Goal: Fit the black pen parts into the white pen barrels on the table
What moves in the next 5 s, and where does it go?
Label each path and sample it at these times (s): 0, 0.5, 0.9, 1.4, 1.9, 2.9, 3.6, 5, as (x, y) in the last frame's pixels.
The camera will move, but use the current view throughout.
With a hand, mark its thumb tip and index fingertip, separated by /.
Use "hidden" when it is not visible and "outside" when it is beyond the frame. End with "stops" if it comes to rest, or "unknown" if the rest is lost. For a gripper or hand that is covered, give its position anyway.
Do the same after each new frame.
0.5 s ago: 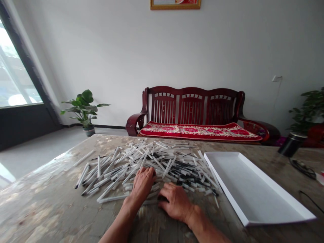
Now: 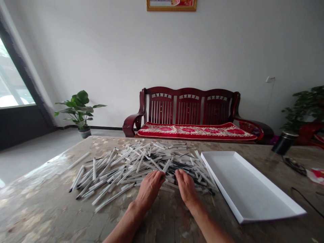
translucent white pen barrel: (169, 176) (168, 175) (168, 174) (169, 174) (169, 175) (169, 172) (169, 171) (140, 171)
left hand: (164, 179)/(164, 179) (164, 178)/(166, 178) (163, 178)/(166, 177) (164, 178)/(167, 178) (165, 179)/(167, 178) (164, 174)/(166, 175) (163, 174)/(165, 174) (138, 173)/(140, 172)
right hand: (176, 170)/(176, 180) (175, 173)/(173, 174) (175, 173)/(173, 172) (175, 171)/(174, 172) (176, 170)/(176, 175) (180, 168)/(180, 171) (180, 169)/(178, 169) (176, 170)/(175, 169)

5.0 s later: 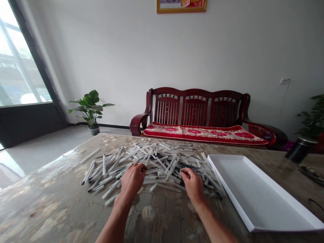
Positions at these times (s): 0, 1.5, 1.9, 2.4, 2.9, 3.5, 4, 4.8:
white pen barrel with black insert: hidden (174, 175) (175, 175) (175, 174) (175, 175) (175, 176) (173, 175) (164, 171)
left hand: (145, 171)/(147, 170) (169, 176)/(171, 176) (170, 177)/(171, 176) (169, 177)/(171, 176) (170, 178)/(173, 178) (170, 178)/(173, 178) (169, 177)/(172, 176) (155, 161)/(154, 163)
right hand: (182, 171)/(181, 170) (179, 175)/(177, 173) (179, 174)/(178, 173) (180, 172)/(179, 171) (179, 171)/(178, 178) (179, 172)/(178, 174) (189, 164)/(189, 170) (179, 170)/(175, 176)

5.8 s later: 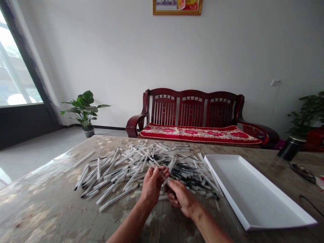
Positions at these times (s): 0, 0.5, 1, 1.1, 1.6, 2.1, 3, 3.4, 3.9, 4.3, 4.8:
white pen barrel with black insert: (161, 173) (151, 176) (158, 176) (158, 176) hidden hidden hidden hidden hidden hidden hidden
bunch of white pen barrels: (103, 170) (103, 170) (103, 170) (103, 170) (103, 170) (103, 170) (108, 171) (115, 167) (118, 168) (130, 166) (136, 164)
left hand: (159, 166)/(158, 168) (148, 163)/(148, 169) (154, 166)/(151, 159) (152, 166)/(150, 159) (155, 171)/(160, 167) (130, 166)/(130, 157) (119, 167)/(111, 161) (112, 166)/(112, 160) (113, 164)/(116, 156) (137, 182)/(142, 164) (144, 183)/(147, 182)
right hand: (167, 178)/(167, 189) (162, 186)/(161, 193) unknown

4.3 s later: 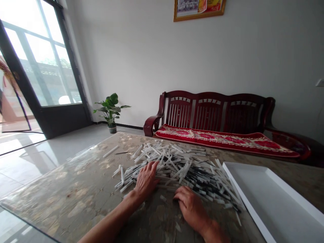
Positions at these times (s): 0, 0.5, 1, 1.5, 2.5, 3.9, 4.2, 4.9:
white pen with clear cap: hidden hidden (185, 181) (191, 177) (192, 178) (192, 176) stops
bunch of white pen barrels: (149, 162) (156, 160) stops
left hand: (154, 178)/(159, 162) (160, 181)/(163, 180) (174, 185)/(172, 188) (178, 180)/(181, 180) (183, 179)/(181, 182) stops
right hand: (181, 198)/(172, 201) (183, 196)/(174, 196) (193, 180)/(190, 178) (205, 173)/(204, 174) (202, 173)/(201, 178) (202, 173)/(201, 174) (202, 173)/(200, 173) (205, 175)/(203, 173)

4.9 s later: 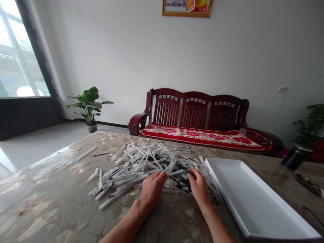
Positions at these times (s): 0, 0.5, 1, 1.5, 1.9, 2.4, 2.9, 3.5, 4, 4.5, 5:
white pen with clear cap: (176, 173) (176, 175) (164, 169) (178, 177) (176, 177) (176, 169) (175, 169) hidden hidden hidden hidden
left hand: (166, 177)/(165, 180) (167, 178)/(165, 181) (159, 172)/(160, 171) (168, 179)/(171, 176) (166, 178)/(169, 177) (160, 171)/(163, 172) (153, 169)/(156, 163) (152, 173)/(154, 171) (166, 177)/(167, 177) stops
right hand: (188, 172)/(187, 171) (188, 170)/(188, 173) (205, 166)/(204, 169) (189, 170)/(185, 169) (185, 170)/(184, 178) (190, 169)/(188, 170) (179, 176)/(178, 172) (178, 180)/(174, 175) (181, 174)/(182, 185) (179, 176)/(180, 184) (179, 176)/(179, 179)

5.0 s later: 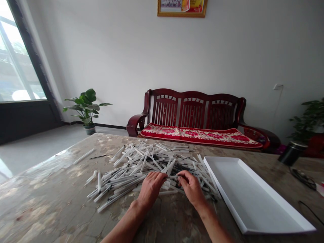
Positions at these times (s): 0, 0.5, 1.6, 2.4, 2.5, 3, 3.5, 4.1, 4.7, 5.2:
white pen barrel with black refill: (171, 177) (171, 176) (172, 175) (172, 177) (172, 177) (159, 163) (161, 172) (160, 170) (146, 161) hidden
left hand: (166, 179)/(167, 179) (166, 179)/(167, 179) (165, 177)/(166, 178) (167, 179)/(168, 180) (167, 179)/(168, 179) (153, 170)/(156, 165) (159, 170)/(159, 170) (165, 173)/(163, 172) (145, 166)/(149, 159) (132, 175)/(135, 168)
right hand: (178, 176)/(177, 179) (179, 175)/(177, 177) (181, 175)/(179, 175) (179, 175)/(179, 178) (180, 174)/(180, 177) (198, 166)/(197, 168) (177, 174)/(173, 180) (167, 183)/(170, 196) (173, 180)/(174, 191) (174, 179)/(174, 189)

